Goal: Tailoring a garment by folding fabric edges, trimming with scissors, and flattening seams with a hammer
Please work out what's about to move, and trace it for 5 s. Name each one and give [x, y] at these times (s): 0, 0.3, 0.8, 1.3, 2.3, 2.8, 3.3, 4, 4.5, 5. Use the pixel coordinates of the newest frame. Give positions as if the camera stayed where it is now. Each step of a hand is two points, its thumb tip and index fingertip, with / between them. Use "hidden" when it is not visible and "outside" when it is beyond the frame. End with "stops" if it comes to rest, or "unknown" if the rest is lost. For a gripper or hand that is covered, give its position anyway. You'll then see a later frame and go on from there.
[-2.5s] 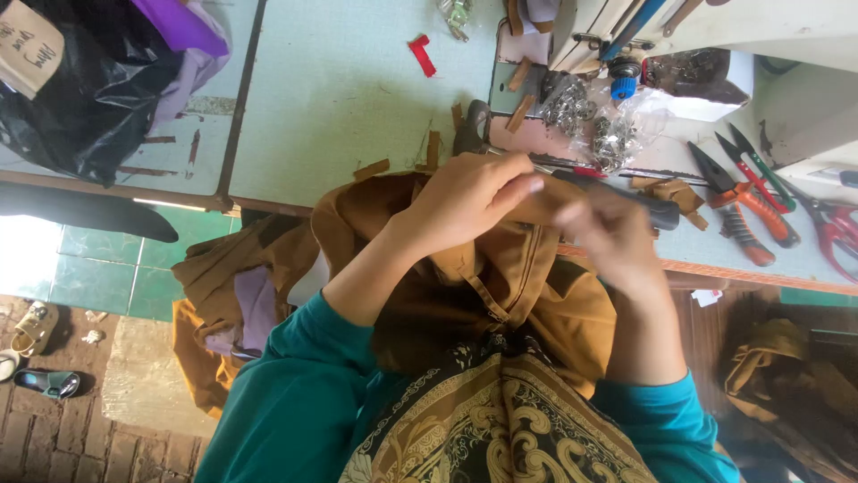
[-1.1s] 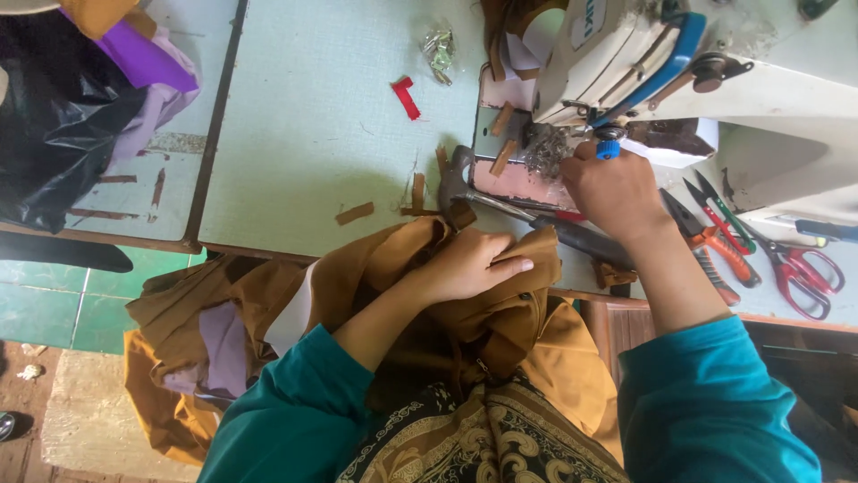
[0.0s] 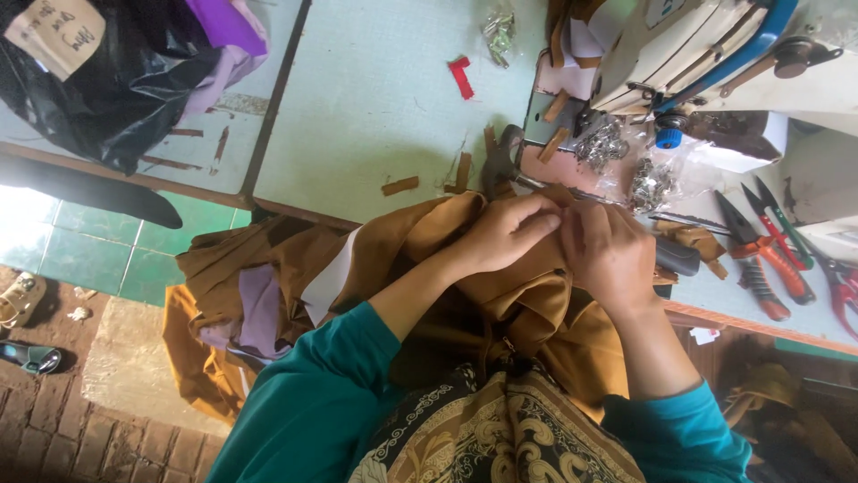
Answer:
brown trousers: [496, 302] [491, 301] [492, 302] [500, 304] [510, 308] [515, 312] [513, 314] [515, 320] [513, 316] [508, 315]
small metal hook fastener: hidden hidden hidden hidden [591, 277] [596, 276] hidden hidden hidden [575, 262]
left hand: [557, 219]/[565, 215] [557, 216]/[562, 214] [558, 228]/[561, 221] [566, 239]/[568, 234] [560, 268]/[559, 262] [543, 256]/[541, 258] [578, 209]/[558, 163] [582, 231]/[582, 219] [568, 259]/[573, 241] [571, 243]/[566, 252]
right hand: [575, 210]/[579, 212] [568, 217]/[570, 216] [570, 226]/[566, 219] [572, 241]/[566, 239] [592, 284]/[589, 278] [597, 283]/[596, 279] [603, 283]/[602, 278] [613, 273]/[613, 268] [606, 273]/[608, 271] [577, 274]/[578, 267]

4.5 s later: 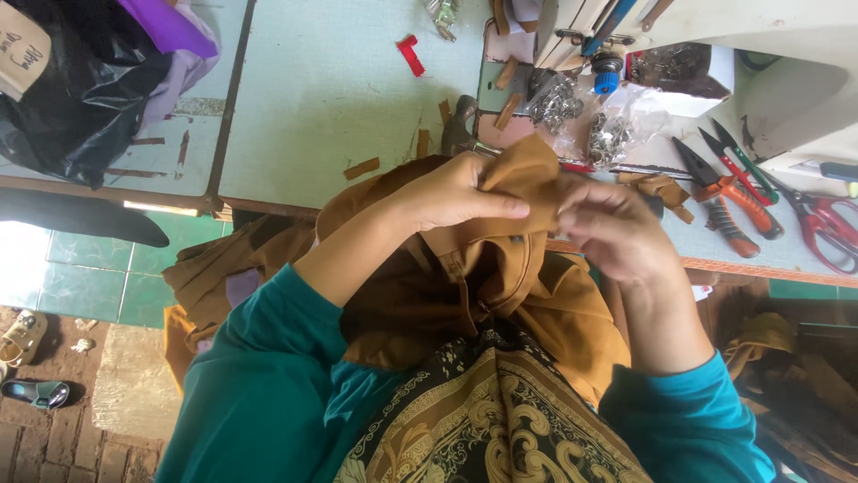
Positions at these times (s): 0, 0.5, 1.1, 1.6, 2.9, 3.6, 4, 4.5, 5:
left hand: [522, 212]/[526, 194] [520, 194]/[518, 204] [520, 223]/[543, 186] [509, 219]/[519, 198] [500, 220]/[511, 206] [501, 223]/[520, 196] [500, 217]/[517, 198] [510, 237]/[528, 199] [501, 238]/[519, 196]
right hand: [560, 221]/[561, 219] [535, 228]/[536, 221] [529, 226]/[529, 221] [531, 235]/[529, 227] [526, 235]/[527, 229] stops

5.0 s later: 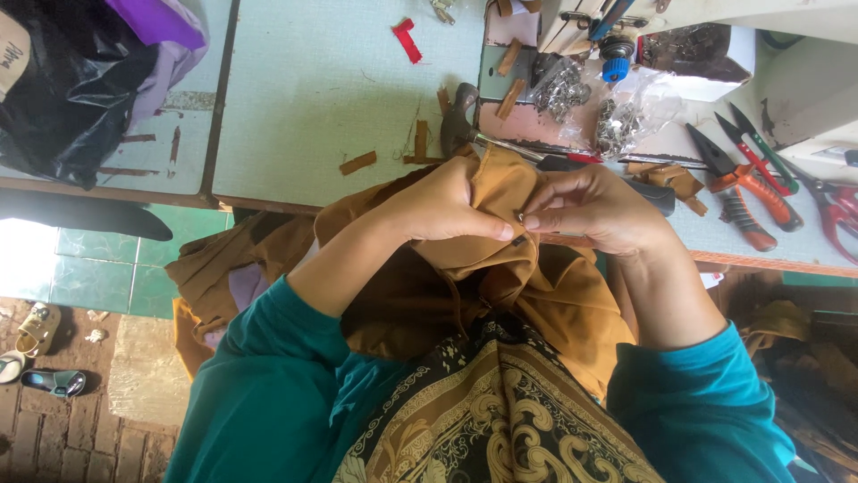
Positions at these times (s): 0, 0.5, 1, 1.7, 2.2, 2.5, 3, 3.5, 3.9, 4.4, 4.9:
small metal hook fastener: [520, 216] [518, 219] [519, 221] hidden hidden hidden [502, 211] [502, 237] [505, 227] stops
left hand: [501, 235]/[520, 191] [506, 228]/[522, 199] [504, 221]/[512, 187] [517, 204]/[512, 199] [499, 197]/[479, 210] [486, 209]/[473, 213] [499, 203]/[465, 212] [502, 229]/[504, 221] [502, 215]/[518, 203] [499, 211]/[498, 217] [492, 200]/[484, 218]
right hand: [525, 228]/[527, 224] [520, 233]/[522, 227] [520, 230]/[522, 223] [514, 232]/[528, 212] [507, 214]/[519, 196] [506, 208]/[513, 191] [555, 195]/[539, 201] [518, 261]/[503, 219] [526, 235]/[515, 213] [531, 223]/[543, 178] [542, 217]/[553, 187]

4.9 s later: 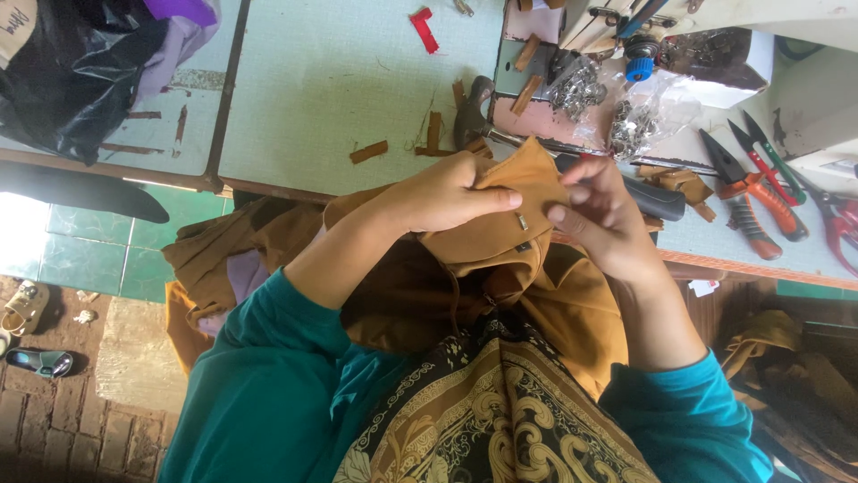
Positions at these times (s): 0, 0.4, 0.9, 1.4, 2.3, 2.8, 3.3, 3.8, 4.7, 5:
small metal hook fastener: [521, 221] [524, 221] [531, 228] [533, 228] [532, 225] [527, 242] [532, 253] [541, 240] stops
left hand: [507, 198]/[497, 216] [523, 190]/[515, 205] [525, 197]/[514, 211] [530, 209]/[520, 213] [525, 201]/[533, 198] [536, 221]/[535, 220] [540, 245]/[540, 229] [535, 230]/[530, 222] [537, 221]/[545, 213] [535, 222]/[540, 217]
right hand: [554, 217]/[567, 187] [538, 242]/[543, 177] [549, 246]/[569, 197] [536, 233]/[546, 229] [541, 225]/[540, 231] [544, 257]/[562, 240] [551, 258]/[584, 224] [539, 242]/[552, 234] [548, 248]/[551, 244] [549, 246]/[554, 243]

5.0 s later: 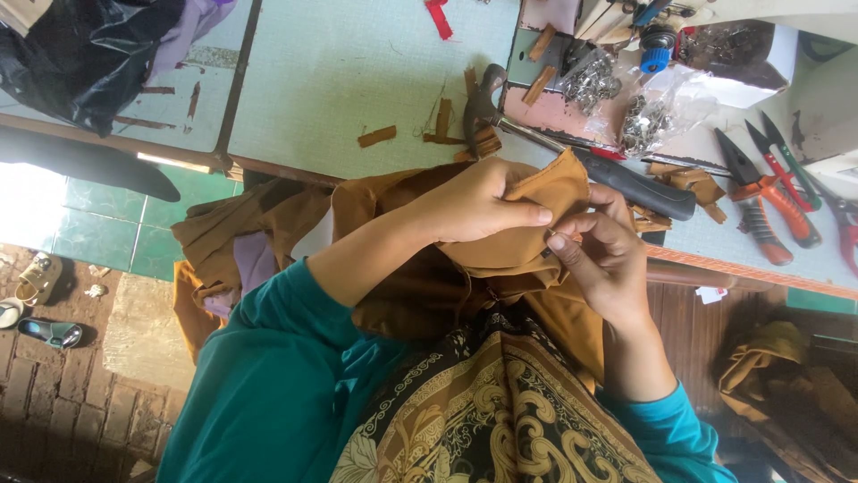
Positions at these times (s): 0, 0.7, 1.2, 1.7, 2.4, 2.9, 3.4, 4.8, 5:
brown trousers: [483, 272] [478, 277] [480, 281] [477, 268] [471, 285] [472, 285] [473, 265] [480, 258] [476, 258]
small metal hook fastener: [551, 232] hidden hidden [531, 214] hidden hidden hidden hidden hidden
left hand: [541, 214]/[547, 208] [536, 213]/[542, 211] [517, 218]/[525, 215] [529, 189]/[523, 191] [519, 262]/[502, 267] [517, 263]/[499, 273] [436, 268]/[428, 177] [526, 184]/[524, 188] [517, 188]/[520, 194]
right hand: [554, 239]/[559, 235] [538, 232]/[557, 234] [529, 216]/[540, 216] [527, 245]/[536, 196] [531, 259]/[542, 244] [537, 269]/[548, 254] [533, 244]/[534, 235] [553, 205]/[547, 199] [553, 204]/[544, 199]

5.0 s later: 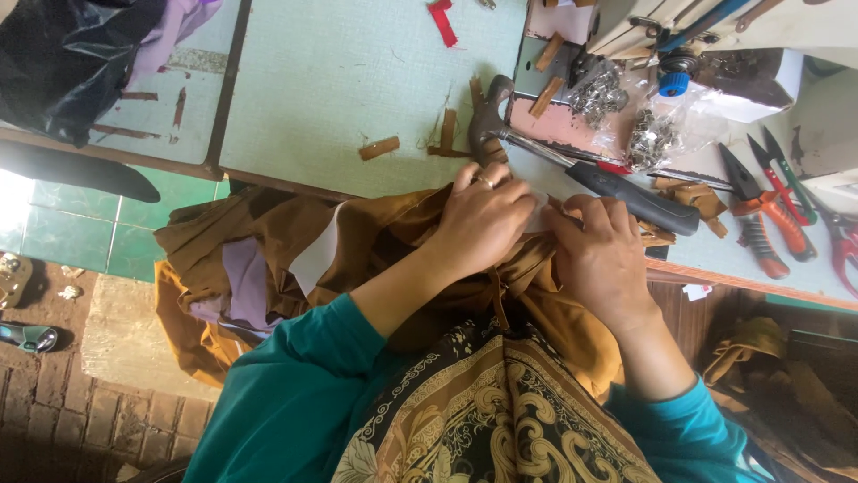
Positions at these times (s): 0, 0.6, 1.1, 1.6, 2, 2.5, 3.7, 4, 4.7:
brown trousers: [483, 279] [473, 281] [439, 247] [431, 235] [429, 236] [428, 233] [430, 241] [447, 271] [475, 283]
small metal backing plate: hidden hidden hidden hidden hidden hidden [496, 21] [508, 119] [534, 209]
left hand: [525, 209]/[527, 214] [530, 242]/[530, 216] [525, 240]/[530, 220] [520, 238]/[528, 221] [520, 237]/[528, 220] [517, 226]/[524, 216] [520, 234]/[530, 219] [525, 234]/[533, 218] [528, 243]/[533, 224]
right hand: [560, 225]/[551, 220] [558, 242]/[542, 215] [501, 18]/[498, 13] [495, 30]/[485, 23] [500, 24]/[497, 19] [502, 21]/[497, 30] [507, 13]/[505, 19] [526, 101]/[516, 116] [551, 224]/[547, 211]

